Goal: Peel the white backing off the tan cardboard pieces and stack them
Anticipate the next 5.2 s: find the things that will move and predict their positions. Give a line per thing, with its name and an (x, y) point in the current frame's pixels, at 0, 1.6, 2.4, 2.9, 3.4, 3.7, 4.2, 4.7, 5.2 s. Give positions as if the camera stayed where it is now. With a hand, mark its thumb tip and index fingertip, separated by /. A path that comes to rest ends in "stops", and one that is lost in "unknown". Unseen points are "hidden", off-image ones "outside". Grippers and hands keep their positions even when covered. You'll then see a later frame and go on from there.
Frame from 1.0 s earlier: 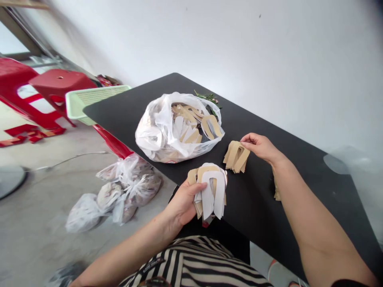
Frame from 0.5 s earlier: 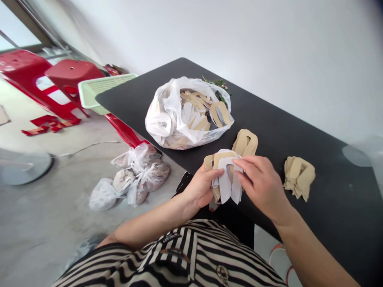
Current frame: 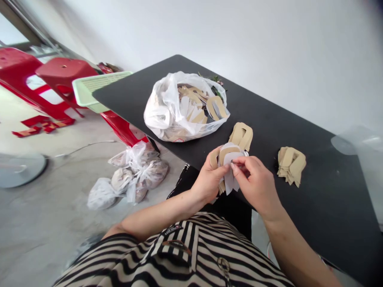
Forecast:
bunch of tan and white cardboard pieces: (227, 166) (228, 165) (225, 168) (227, 167) (234, 164) (238, 165) (238, 163) (238, 167) (234, 173)
tan U-shaped cardboard piece: (233, 169) (234, 168) (232, 174) (261, 176) (308, 173) (319, 161) (298, 158) (295, 160) (295, 160)
tan U-shaped cardboard piece: hidden hidden hidden (233, 170) (239, 165) (242, 167) (241, 164) (244, 168) (243, 175)
left hand: (232, 165)/(223, 148) (235, 164)/(224, 148) (226, 164)/(223, 156) (227, 162)/(223, 155) (233, 160)/(228, 153) (234, 160)/(232, 154) (234, 158)/(232, 151) (236, 161)/(231, 154) (235, 167)/(230, 158)
right hand: (236, 166)/(235, 165) (235, 168)/(232, 168) (244, 169)/(242, 168) (275, 170)/(272, 169) (324, 176)/(317, 175) (326, 162)/(320, 164) (307, 156)/(309, 155) (315, 156)/(313, 154) (249, 160)/(249, 162)

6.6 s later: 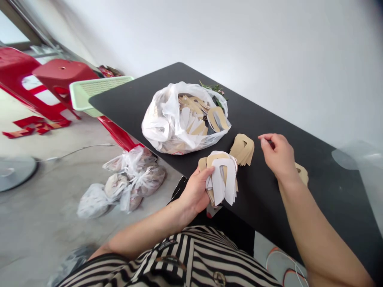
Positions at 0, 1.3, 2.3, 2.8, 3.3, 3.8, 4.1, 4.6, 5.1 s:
bunch of tan and white cardboard pieces: (219, 177) (224, 181) (224, 178) (224, 176) (223, 176) (223, 177) (221, 177) (221, 179) (230, 179)
tan U-shaped cardboard piece: (224, 179) (232, 184) (232, 182) (231, 180) (230, 179) (231, 181) (230, 179) (252, 187) (300, 180)
left hand: (216, 168)/(213, 162) (229, 182)/(219, 161) (231, 179)/(220, 159) (230, 178)/(220, 158) (230, 179)/(219, 159) (226, 178)/(217, 158) (222, 175)/(215, 159) (220, 175)/(216, 166) (227, 174)/(225, 166)
right hand: (261, 143)/(258, 141) (230, 183)/(227, 180) (231, 181)/(228, 182) (230, 180)/(229, 180) (229, 180)/(229, 181) (230, 180)/(231, 182) (232, 178)/(233, 179) (263, 182)/(262, 183) (313, 177)/(311, 176)

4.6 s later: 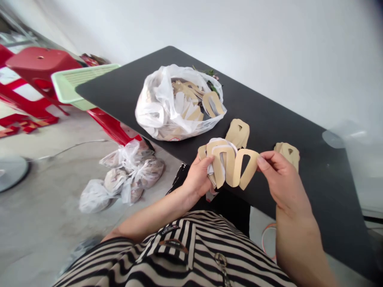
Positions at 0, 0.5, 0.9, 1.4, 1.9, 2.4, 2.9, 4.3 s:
bunch of tan and white cardboard pieces: (217, 161) (225, 160) (230, 161) (233, 165) (215, 163) (212, 157) (220, 159) (219, 161)
tan U-shaped cardboard piece: (246, 166) (289, 158) (286, 156) (290, 156) stops
tan U-shaped cardboard piece: (223, 163) (227, 163) (230, 165) (237, 168) (239, 156) (238, 133) stops
left hand: (216, 157)/(212, 149) (223, 156)/(220, 149) (227, 156)/(226, 150) (233, 159)/(227, 151) (215, 157)/(210, 148) (210, 151)/(205, 144) (220, 158)/(215, 146) (223, 164)/(213, 145)
right hand: (257, 159)/(255, 161) (302, 154)/(301, 154) (301, 146)/(301, 147) (258, 161)/(256, 151) (251, 144)/(252, 144) (248, 126)/(249, 124) (220, 163)/(222, 161) (223, 166)/(222, 165)

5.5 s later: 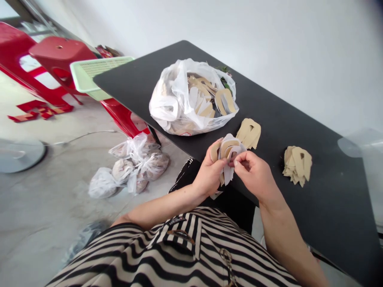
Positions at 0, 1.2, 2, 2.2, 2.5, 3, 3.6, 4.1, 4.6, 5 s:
bunch of tan and white cardboard pieces: (227, 157) (239, 160) (242, 162) (241, 165) (232, 165) (223, 161) (222, 155) (228, 159) (227, 163) (232, 161)
tan U-shaped cardboard piece: (235, 161) (311, 165) (300, 162) (300, 162) (300, 162) (300, 162) (300, 162) (300, 162) (300, 162) hidden
tan U-shaped cardboard piece: hidden (241, 165) (245, 166) (245, 169) (239, 169) (254, 161) (249, 132) stops
tan U-shaped cardboard piece: hidden hidden hidden hidden hidden (229, 163) (229, 158) (235, 161) (240, 162) (292, 161)
left hand: (231, 159)/(222, 140) (242, 158)/(234, 145) (245, 161)/(235, 146) (243, 162)/(234, 148) (236, 163)/(230, 152) (224, 157)/(217, 143) (223, 151)/(215, 139) (229, 157)/(224, 146) (227, 159)/(222, 150) (232, 158)/(226, 147)
right hand: (234, 162)/(235, 164) (330, 161)/(327, 161) (324, 151)/(322, 145) (276, 164)/(275, 151) (249, 161)/(249, 152) (265, 148)/(267, 146) (264, 125)/(263, 122) (227, 166)/(230, 161) (256, 169)/(254, 167) (307, 167)/(305, 165)

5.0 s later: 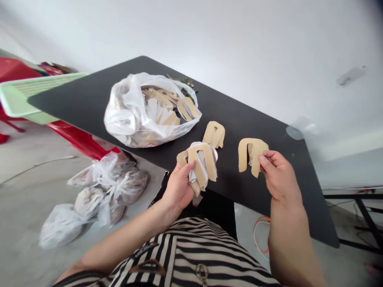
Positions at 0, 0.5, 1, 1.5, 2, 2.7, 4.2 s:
bunch of tan and white cardboard pieces: (198, 165) (205, 161) (208, 162) (194, 165) (189, 166) (190, 167) (196, 168)
tan U-shaped cardboard piece: (251, 154) (261, 149) (260, 153) stops
tan U-shaped cardboard piece: (202, 162) (210, 158) (213, 158) (196, 161) (191, 162) (195, 163) (214, 132)
left hand: (196, 162)/(192, 153) (204, 158)/(200, 149) (206, 158)/(200, 149) (192, 161)/(190, 151) (183, 161)/(184, 150) (194, 165)/(189, 153) (196, 163)/(194, 156)
right hand: (260, 157)/(260, 155) (269, 147)/(271, 147) (264, 151)/(263, 146) (196, 166)/(197, 163) (188, 168)/(192, 164) (198, 168)/(196, 163) (216, 120)/(216, 121)

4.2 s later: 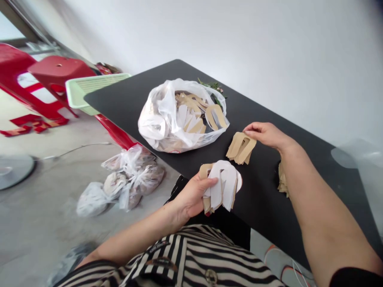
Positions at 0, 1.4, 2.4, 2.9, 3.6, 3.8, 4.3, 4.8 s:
tan U-shaped cardboard piece: (242, 146) (242, 155) stops
left hand: (221, 181)/(218, 171) (232, 192)/(223, 168) (234, 191)/(223, 166) (233, 190)/(221, 166) (233, 190)/(222, 166) (233, 190)/(222, 166) (234, 191)/(223, 167) (231, 189)/(222, 167)
right hand: (246, 133)/(245, 133) (231, 192)/(230, 192) (235, 191)/(232, 191) stops

